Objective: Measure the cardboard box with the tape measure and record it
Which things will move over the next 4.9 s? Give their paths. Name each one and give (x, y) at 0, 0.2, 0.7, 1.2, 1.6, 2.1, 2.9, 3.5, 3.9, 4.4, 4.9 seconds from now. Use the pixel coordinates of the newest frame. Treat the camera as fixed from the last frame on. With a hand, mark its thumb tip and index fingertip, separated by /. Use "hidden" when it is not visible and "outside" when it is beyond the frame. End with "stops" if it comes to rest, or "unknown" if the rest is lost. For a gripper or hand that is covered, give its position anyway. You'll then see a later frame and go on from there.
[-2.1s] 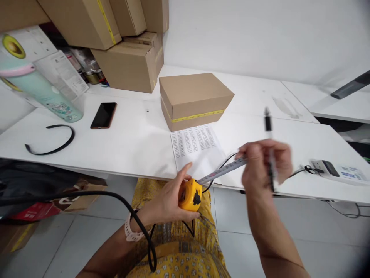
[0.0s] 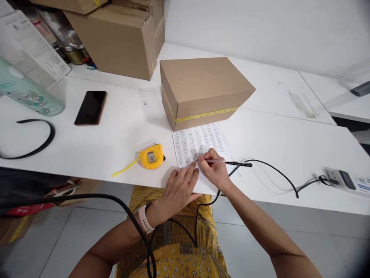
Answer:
black and clear pen: (224, 162) (225, 161) (226, 161) (227, 160) (228, 160) (228, 159) (228, 158) (229, 158) (229, 153) stops
right hand: (199, 157)/(206, 163) (199, 157)/(207, 163) (200, 157)/(208, 163) (201, 155)/(208, 161) (201, 156)/(209, 162) (202, 155)/(210, 161) (203, 156)/(209, 161) (202, 155)/(210, 161) (203, 152)/(207, 154) (201, 155)/(207, 158) (201, 155)/(207, 159)

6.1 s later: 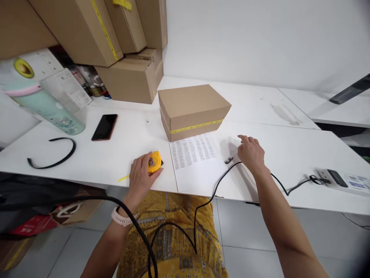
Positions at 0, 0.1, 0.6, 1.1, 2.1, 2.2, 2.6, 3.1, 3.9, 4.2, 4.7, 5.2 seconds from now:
yellow tape measure: (153, 162) (154, 161) (188, 152) (135, 102) (146, 105) (145, 104) (144, 106) (146, 100) (213, 167) (204, 166) (149, 147) (188, 160)
cardboard box with yellow tape stripe: (193, 112) (193, 112) (193, 112) (193, 112) (193, 112) (193, 112) (192, 116) (192, 126) (192, 126) (192, 126) (195, 123) (199, 105)
left hand: (159, 167)/(152, 154) (161, 164)/(153, 152) (197, 162)/(187, 137) (137, 88)/(139, 98) (152, 92)/(152, 103) (152, 92)/(152, 102) (146, 92)/(146, 97) (153, 94)/(158, 100) (229, 157)/(222, 160) (218, 161)/(214, 160) (156, 145)/(152, 133) (200, 169)/(192, 147)
right hand: (243, 145)/(238, 137) (237, 140)/(232, 134) (205, 140)/(203, 147) (236, 85)/(235, 91) (211, 95)/(214, 100) (211, 95)/(215, 100) (220, 96)/(223, 102) (238, 85)/(239, 97) (213, 96)/(206, 107) (204, 76)/(203, 89) (228, 116)/(224, 108) (225, 82)/(218, 89)

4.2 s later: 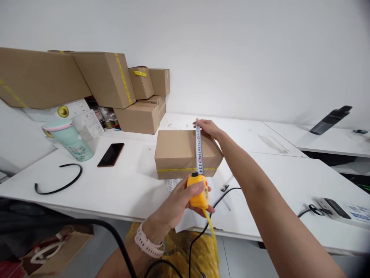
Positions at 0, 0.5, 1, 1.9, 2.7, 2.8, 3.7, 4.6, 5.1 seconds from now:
yellow tape measure: (198, 192) (151, 172) (183, 184) (194, 200) (187, 215) (187, 216) (187, 217) (182, 132) (208, 133)
black and clear pen: (227, 184) (227, 184) (227, 184) (227, 184) (227, 184) (227, 184) (227, 184) (229, 184) (265, 169)
cardboard box with yellow tape stripe: (187, 154) (189, 153) (193, 138) (192, 138) (189, 151) (187, 155) (214, 140) stops
left hand: (205, 184)/(205, 185) (156, 170)/(154, 160) (192, 192)/(187, 173) (203, 208)/(197, 189) (195, 237)/(192, 201) (194, 238)/(193, 202) (196, 240)/(186, 191) (186, 138)/(186, 126) (183, 210)/(187, 179)
right hand: (196, 118)/(196, 125) (216, 148)/(214, 141) (212, 122)/(208, 126) (207, 125)/(198, 120) (197, 145)/(202, 135) (197, 158)/(202, 147) (228, 149)/(222, 150) (233, 177)/(230, 170) (250, 167)/(251, 161)

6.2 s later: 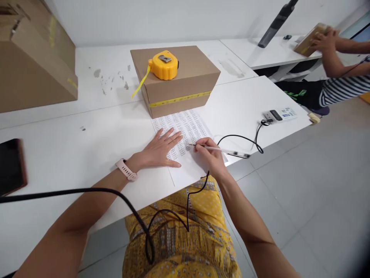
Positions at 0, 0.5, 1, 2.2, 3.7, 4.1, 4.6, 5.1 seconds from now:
black and clear pen: (220, 150) (215, 141) (217, 141) (217, 140) (218, 138) stops

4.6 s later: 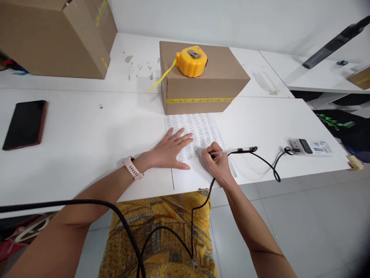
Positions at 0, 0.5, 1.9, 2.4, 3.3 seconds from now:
yellow tape measure: (192, 61) (192, 61) (192, 61) (192, 61) (205, 36)
black and clear pen: (230, 151) (232, 151) (235, 158) (204, 155) (204, 155)
left hand: (191, 168)/(194, 140) (191, 168)/(193, 140) (190, 168)/(193, 140) (180, 107)/(176, 95) outside/(212, 34)
right hand: (203, 151)/(209, 156) (204, 151)/(210, 156) (218, 142)/(219, 141) (240, 118)/(239, 107) outside/(214, 48)

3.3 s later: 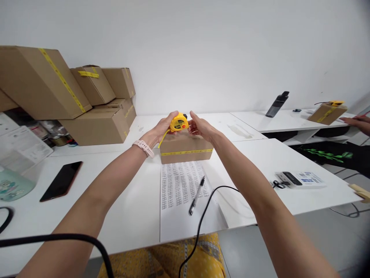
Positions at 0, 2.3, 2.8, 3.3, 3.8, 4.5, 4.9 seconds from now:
yellow tape measure: (179, 123) (190, 147) (194, 150) (194, 149) (159, 157) (167, 158) (193, 180)
cardboard box with yellow tape stripe: (186, 146) (186, 146) (186, 146) (186, 146) (184, 140) (184, 135) (184, 135)
left hand: (181, 111)/(183, 121) (190, 134)/(192, 142) (194, 138)/(196, 145) (195, 136)/(196, 144) (165, 154)/(158, 151) (174, 158)/(168, 149) (199, 178)/(195, 173)
right hand: (188, 108)/(186, 125) (193, 116)/(191, 120) (186, 117)/(186, 120) (187, 122)/(185, 120) (218, 119)/(213, 126) (205, 118)/(202, 118) (204, 117)/(197, 111)

